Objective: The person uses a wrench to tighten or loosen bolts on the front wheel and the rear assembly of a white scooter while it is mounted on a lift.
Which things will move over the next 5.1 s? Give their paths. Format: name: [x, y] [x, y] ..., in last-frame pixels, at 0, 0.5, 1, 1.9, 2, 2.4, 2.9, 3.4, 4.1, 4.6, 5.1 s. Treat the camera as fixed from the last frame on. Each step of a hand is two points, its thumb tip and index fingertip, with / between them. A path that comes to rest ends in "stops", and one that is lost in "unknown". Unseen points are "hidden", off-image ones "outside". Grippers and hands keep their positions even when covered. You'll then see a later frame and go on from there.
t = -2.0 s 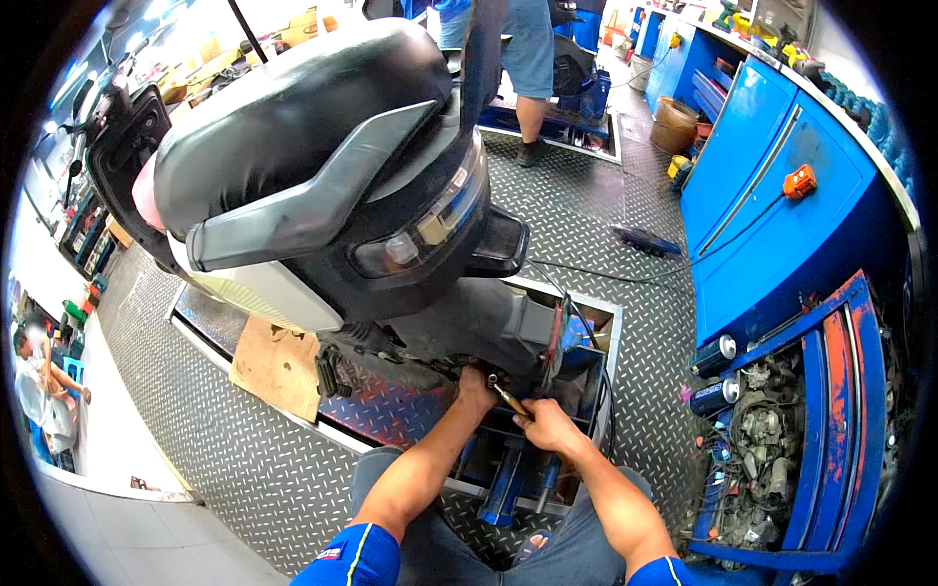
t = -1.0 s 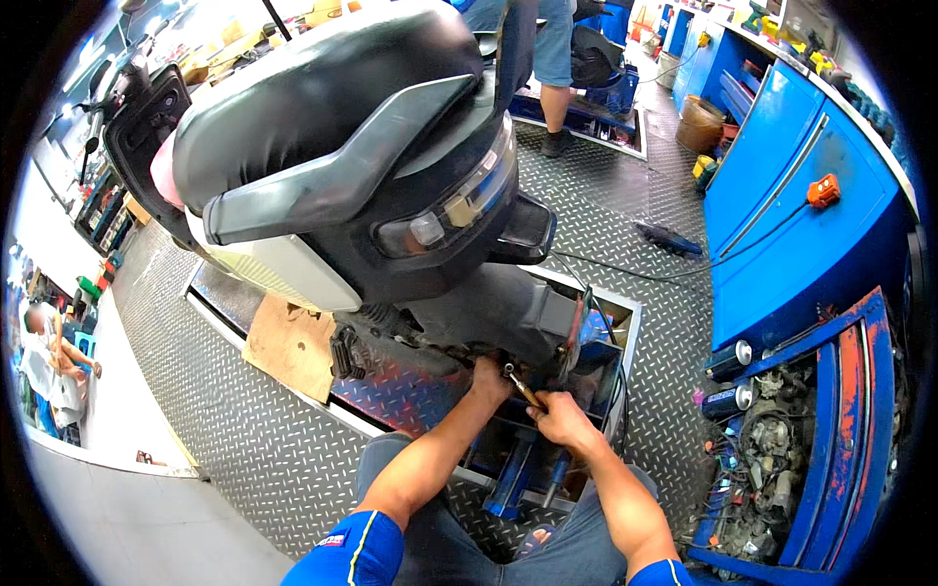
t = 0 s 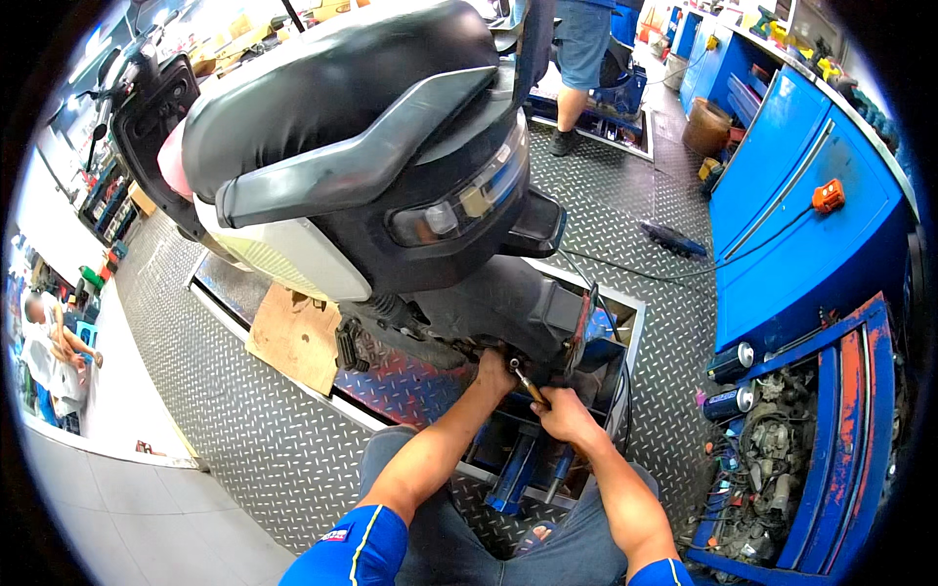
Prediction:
ratchet wrench with orange handle: [532, 391] [526, 390] [538, 393] [530, 383] [525, 382] [529, 382] [534, 380] [536, 380] [533, 376] [526, 374] [526, 373]
left hand: [506, 339]/[518, 333] [502, 340]/[512, 334] [513, 351]/[513, 342] [498, 352]/[506, 350] [493, 349]/[503, 346] [513, 349]/[506, 354] [501, 343]/[516, 344] [501, 338]/[517, 346] [500, 340]/[516, 344] stops
right hand: [535, 405]/[542, 400] [526, 403]/[532, 399] [539, 405]/[545, 402] [527, 389]/[527, 383] [525, 390]/[525, 382] [529, 386]/[531, 376] [539, 391]/[539, 377] [542, 391]/[539, 374] [539, 387]/[538, 373] stops

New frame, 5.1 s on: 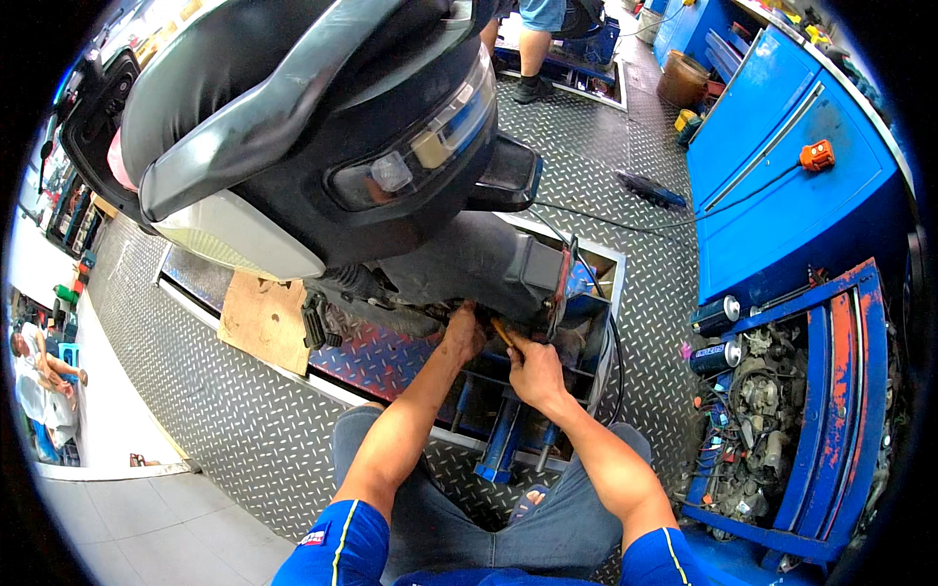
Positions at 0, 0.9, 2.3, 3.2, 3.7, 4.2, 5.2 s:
ratchet wrench with orange handle: [504, 335] [510, 339] [507, 340] [508, 339] [491, 348] [523, 338] [513, 337]
left hand: [473, 299]/[489, 296] [482, 297]/[493, 297] [477, 298]/[489, 296] [480, 300]/[492, 296] [457, 312]/[468, 306] [493, 286]/[506, 283] [488, 300]/[500, 298]
right hand: [514, 352]/[510, 332] [523, 355]/[520, 342] [520, 351]/[516, 340] [519, 348]/[517, 335] [502, 355]/[493, 339] [532, 344]/[522, 326] [525, 346]/[523, 334]

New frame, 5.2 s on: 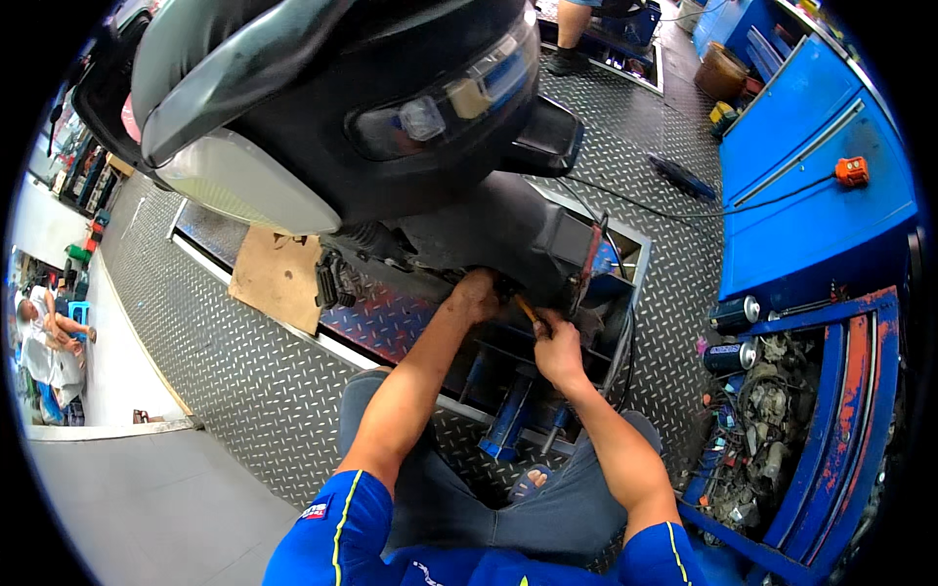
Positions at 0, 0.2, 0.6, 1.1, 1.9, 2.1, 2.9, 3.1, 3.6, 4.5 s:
ratchet wrench with orange handle: [528, 311] [527, 310] [523, 309] [523, 309] [524, 307] [524, 306] [536, 321] [530, 321] [526, 331] [529, 332]
left hand: [505, 270]/[517, 269] [498, 271]/[512, 272] [497, 267]/[511, 266] [498, 266]/[513, 266] [498, 262]/[511, 263] [500, 261]/[512, 262] [491, 271]/[503, 273] [487, 290]/[492, 282] [491, 297]/[491, 285] [492, 283]/[490, 274]
right hand: [539, 321]/[538, 308] [538, 321]/[538, 309] [536, 320]/[534, 308] [537, 320]/[536, 308] [535, 317]/[533, 304] [535, 318]/[534, 308] [552, 342]/[548, 329] [550, 348]/[546, 335] [545, 352]/[540, 337] [543, 349]/[539, 335]

